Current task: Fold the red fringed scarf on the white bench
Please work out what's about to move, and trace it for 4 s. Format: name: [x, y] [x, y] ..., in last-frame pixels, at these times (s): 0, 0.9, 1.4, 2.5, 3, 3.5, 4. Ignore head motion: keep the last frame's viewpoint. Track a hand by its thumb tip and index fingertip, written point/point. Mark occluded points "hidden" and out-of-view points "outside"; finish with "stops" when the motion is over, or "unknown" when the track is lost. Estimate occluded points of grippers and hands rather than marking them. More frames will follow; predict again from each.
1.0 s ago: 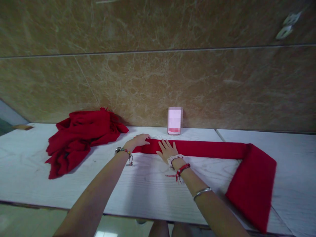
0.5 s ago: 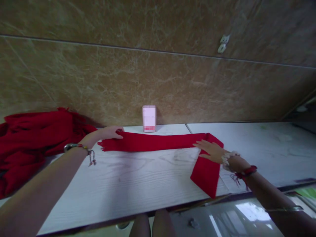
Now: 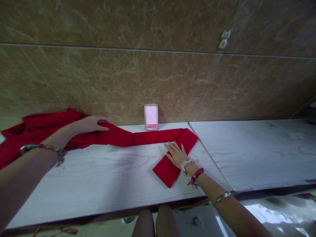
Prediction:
red fringed scarf: [148, 138] [164, 148] [165, 148] [165, 146] [166, 147] [166, 146] [170, 144]
left hand: [110, 129]/[110, 125] [159, 149]/[163, 148] [161, 143]/[162, 142] [161, 147]/[161, 143] [158, 147]/[160, 143] [155, 145]/[159, 142] [156, 142]/[159, 137]
right hand: [166, 154]/[164, 145] [174, 148]/[171, 151] [178, 145]/[176, 147] [175, 138]/[173, 138] [179, 155]/[177, 153] [179, 156]/[181, 149] [193, 149]/[188, 147]

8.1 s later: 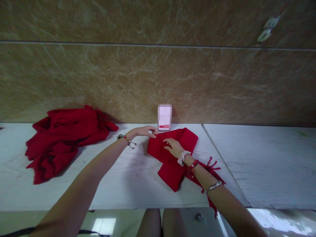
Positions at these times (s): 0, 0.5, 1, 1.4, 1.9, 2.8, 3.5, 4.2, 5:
red fringed scarf: [172, 158] [174, 161] [180, 153] [181, 153] [182, 155] [184, 153] [181, 146] [177, 154] [171, 158]
left hand: [155, 138]/[156, 138] [155, 142]/[153, 142] [151, 141]/[155, 140] [152, 156]/[153, 144] [150, 150]/[156, 143] [149, 151]/[155, 144] [149, 147]/[156, 143] [161, 165]/[172, 160] [162, 179]/[163, 181]
right hand: [165, 147]/[162, 142] [167, 150]/[163, 146] [154, 160]/[154, 156] [156, 157]/[155, 152] [160, 154]/[157, 148] [160, 164]/[158, 156] [167, 152]/[166, 144] [189, 176]/[183, 165] unknown

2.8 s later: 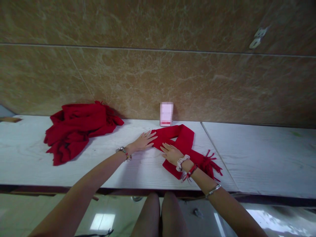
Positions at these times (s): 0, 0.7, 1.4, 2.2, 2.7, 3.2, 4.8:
red fringed scarf: [183, 145] [181, 140] [177, 146] [171, 149] [169, 151] [175, 145] [182, 150]
left hand: [152, 143]/[157, 137] [152, 140]/[158, 136] [162, 155]/[172, 151] [163, 166]/[164, 168] [158, 151]/[162, 145] [153, 156]/[161, 156] [169, 153]/[175, 145]
right hand: [162, 154]/[159, 148] [167, 144]/[167, 137] [187, 165]/[182, 156] unknown

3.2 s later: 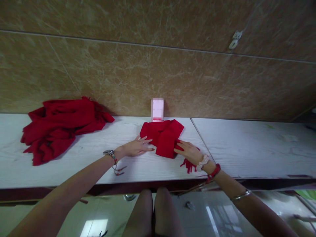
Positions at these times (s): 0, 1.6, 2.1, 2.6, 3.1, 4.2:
red fringed scarf: [166, 139] [173, 144] [173, 144] [172, 144] [174, 143] [175, 143]
left hand: [145, 151]/[153, 151] [160, 147]/[166, 140] [160, 154]/[163, 149] [159, 157]/[163, 153] [162, 150]/[167, 143] [169, 154]/[172, 145]
right hand: [181, 153]/[172, 152] [176, 131]/[176, 125] [173, 133]/[171, 128] [172, 132]/[170, 131] [182, 169]/[176, 155] [189, 162]/[186, 161]

